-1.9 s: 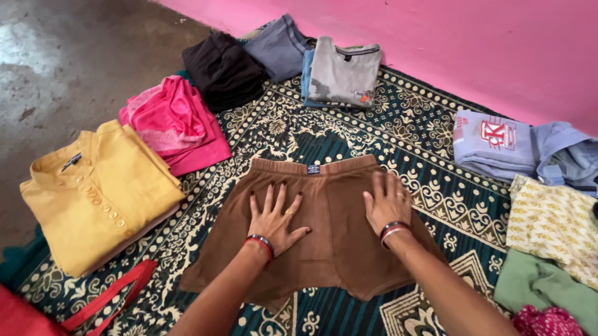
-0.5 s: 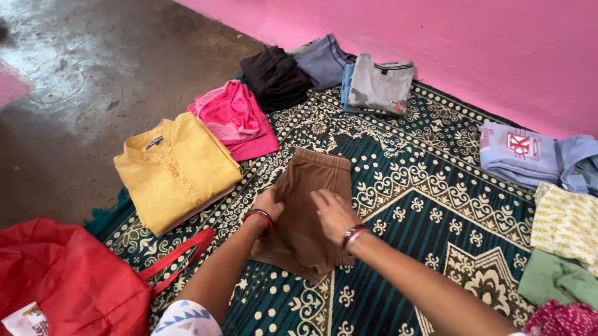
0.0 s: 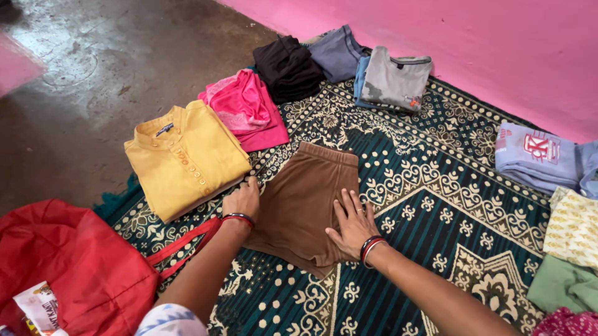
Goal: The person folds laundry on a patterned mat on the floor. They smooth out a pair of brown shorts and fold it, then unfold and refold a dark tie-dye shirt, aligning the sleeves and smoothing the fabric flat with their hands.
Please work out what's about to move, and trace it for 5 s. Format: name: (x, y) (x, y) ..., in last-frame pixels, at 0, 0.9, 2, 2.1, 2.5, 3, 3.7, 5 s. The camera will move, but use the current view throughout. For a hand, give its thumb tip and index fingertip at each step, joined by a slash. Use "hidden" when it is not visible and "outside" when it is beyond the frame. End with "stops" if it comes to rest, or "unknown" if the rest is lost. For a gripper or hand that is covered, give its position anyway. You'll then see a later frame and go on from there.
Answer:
brown shorts: (304, 207) (314, 208) (311, 206) (314, 204) (327, 185) (340, 169) (333, 209) (317, 104)
left hand: (254, 187)/(248, 182) (293, 216)/(302, 194) (285, 186)/(276, 185) (287, 189)/(278, 186) (286, 170)/(294, 162) (272, 172)/(286, 172) (290, 184)/(277, 179) (344, 180)/(342, 162)
right hand: (328, 230)/(337, 200) (323, 235)/(321, 212) (347, 203)/(346, 203) (348, 204)/(346, 199) (381, 185)/(373, 168) (412, 177)/(396, 178) (371, 202)/(393, 185) (409, 208)/(402, 189)

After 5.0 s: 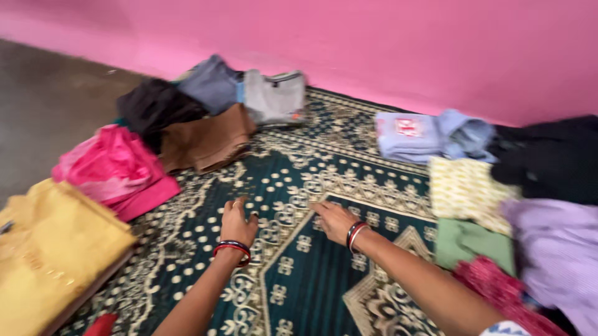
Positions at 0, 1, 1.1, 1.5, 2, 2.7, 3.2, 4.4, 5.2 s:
dark tie-dye shirt: (551, 159) (551, 159) outside outside (423, 196) (350, 233) (304, 275) (307, 240) (318, 250)
left hand: (252, 216)/(245, 198) (456, 207)/(457, 197) (465, 206)/(462, 195) (458, 202)/(457, 198) (296, 153)/(296, 162) (269, 229)/(242, 209) (277, 247)/(286, 244) (265, 309)/(267, 305) (278, 218)/(277, 224)
right hand: (323, 221)/(312, 205) (526, 197)/(528, 179) (530, 192)/(536, 173) (557, 148)/(566, 156) (371, 213)/(347, 223) (365, 197)/(365, 188) (340, 249)/(339, 235) (332, 252)/(335, 252) (274, 282)/(291, 258)

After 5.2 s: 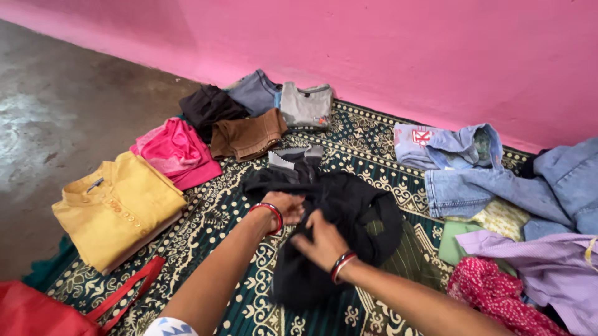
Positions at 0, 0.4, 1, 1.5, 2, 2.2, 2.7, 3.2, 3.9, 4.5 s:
dark tie-dye shirt: (332, 224) (330, 222) (343, 222) (341, 216) (339, 227) (341, 226) (329, 223) (331, 220) (327, 219) (327, 217)
left hand: (301, 199)/(300, 204) (290, 172)/(288, 161) (286, 206)/(277, 210) (265, 178)/(263, 174) (323, 188)/(304, 171) (292, 175)/(296, 166) (292, 176)/(294, 162) (296, 187)/(297, 172) (285, 173)/(284, 152) (289, 173)/(287, 153)
right hand: (295, 238)/(310, 223) (337, 190)/(337, 194) (355, 160)/(361, 161) (365, 173)/(363, 173) (336, 171)/(329, 159) (326, 173)/(329, 165) (344, 172)/(343, 164) (355, 167)/(351, 156) (340, 174)/(329, 168) (337, 172)/(328, 166)

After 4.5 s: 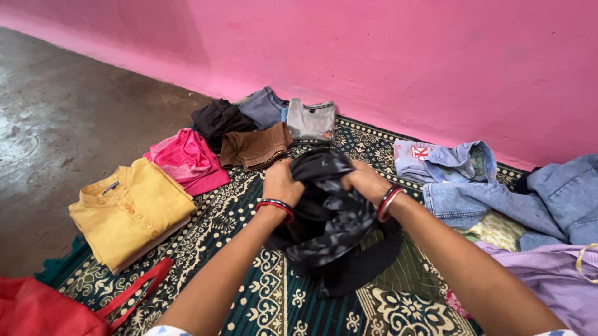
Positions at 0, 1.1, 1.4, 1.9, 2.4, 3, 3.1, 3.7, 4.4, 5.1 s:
dark tie-dye shirt: (329, 222) (337, 229) (335, 230) (333, 234) (336, 240) (338, 231) (341, 232) (332, 231) (334, 234) (325, 213)
left hand: (294, 180)/(293, 162) (318, 205)/(306, 190) (311, 191)/(305, 184) (308, 209)/(307, 179) (326, 218)/(315, 205) (326, 194)/(319, 184) (333, 201)/(324, 194) (310, 186)/(306, 170) (310, 194)/(308, 182) (302, 175)/(298, 152)
right hand: (339, 179)/(331, 173) (346, 183)/(341, 173) (334, 194)/(328, 188) (336, 183)/(332, 180) (342, 203)/(345, 193) (339, 199)/(340, 189) (351, 183)/(350, 170) (327, 200)/(327, 185) (333, 209)/(332, 203) (327, 172)/(321, 160)

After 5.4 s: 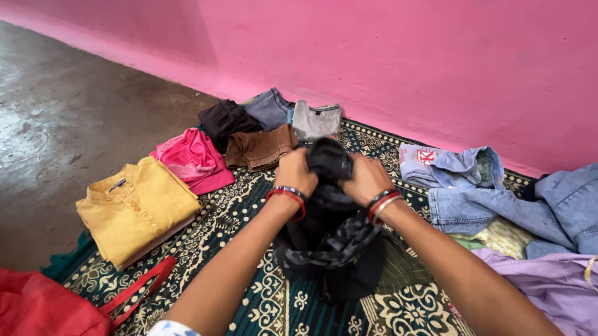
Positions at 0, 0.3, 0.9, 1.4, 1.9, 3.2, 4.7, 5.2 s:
dark tie-dye shirt: (329, 224) (332, 180) (327, 218) (335, 228) (339, 236) (325, 232) (300, 228) (299, 213)
left hand: (309, 170)/(307, 151) (312, 144)/(312, 115) (303, 198)/(302, 177) (319, 200)/(308, 182) (309, 204)/(307, 184) (313, 205)/(326, 202) (247, 186)/(254, 191) (261, 175)/(250, 171)
right hand: (343, 178)/(344, 163) (343, 145)/(348, 128) (333, 194)/(332, 183) (348, 192)/(345, 178) (330, 221)/(320, 203) (327, 207)/(337, 176) (351, 214)/(350, 192) (336, 184)/(331, 192)

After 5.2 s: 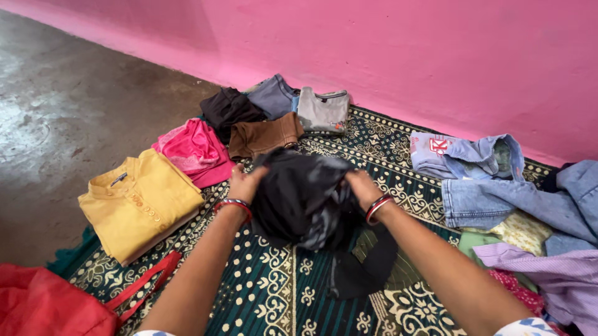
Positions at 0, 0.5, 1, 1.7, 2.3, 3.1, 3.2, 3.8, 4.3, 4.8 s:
dark tie-dye shirt: (306, 205) (328, 206) (322, 198) (316, 211) (312, 212) (327, 215) (326, 212) (330, 227) (331, 220) (329, 205)
left hand: (265, 167)/(254, 162) (315, 196)/(295, 183) (291, 152)/(295, 155) (297, 221)/(292, 203) (264, 193)/(264, 191) (293, 151)/(303, 148) (290, 150)/(297, 147) (323, 198)/(329, 153) (318, 174)/(308, 174) (296, 149)/(293, 141)
right hand: (345, 175)/(339, 183) (361, 149)/(339, 164) (397, 143)/(375, 148) (334, 210)/(318, 198) (353, 189)/(356, 190) (339, 198)/(330, 200) (343, 191)/(337, 194) (336, 180)/(342, 192) (350, 174)/(348, 164) (349, 162)/(339, 149)

